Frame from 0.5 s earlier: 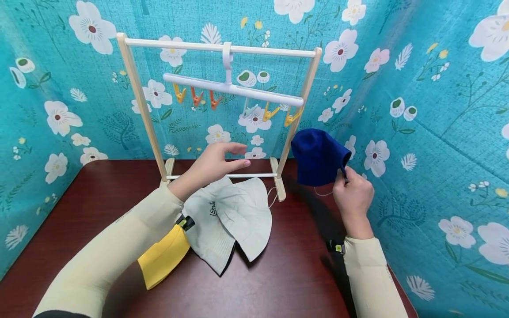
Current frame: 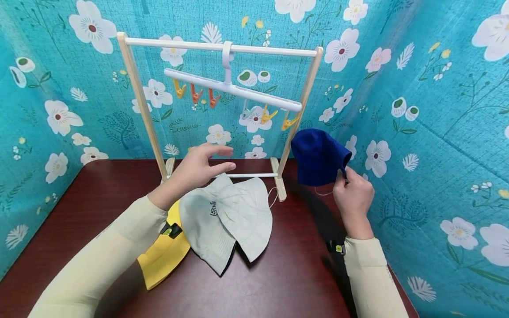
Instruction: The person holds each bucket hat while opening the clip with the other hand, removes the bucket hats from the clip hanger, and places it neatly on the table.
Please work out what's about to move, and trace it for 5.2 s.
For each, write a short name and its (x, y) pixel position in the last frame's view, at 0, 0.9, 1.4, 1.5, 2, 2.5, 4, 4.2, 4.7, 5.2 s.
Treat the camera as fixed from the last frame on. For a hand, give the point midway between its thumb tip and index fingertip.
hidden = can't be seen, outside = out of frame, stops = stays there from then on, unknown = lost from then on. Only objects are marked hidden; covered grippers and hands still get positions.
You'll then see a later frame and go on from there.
dark blue bucket hat: (318, 157) (317, 163) (312, 167) (311, 167) (306, 168) (297, 173) (274, 196) (273, 199) (273, 202) (272, 206)
left hand: (238, 159) (207, 182) (205, 200) (204, 202) (194, 199) (192, 198) (168, 186) (169, 187) (172, 189) (174, 190)
right hand: (348, 176) (347, 183) (341, 185) (340, 185) (335, 186) (326, 191) (298, 209) (296, 214) (297, 221) (295, 224)

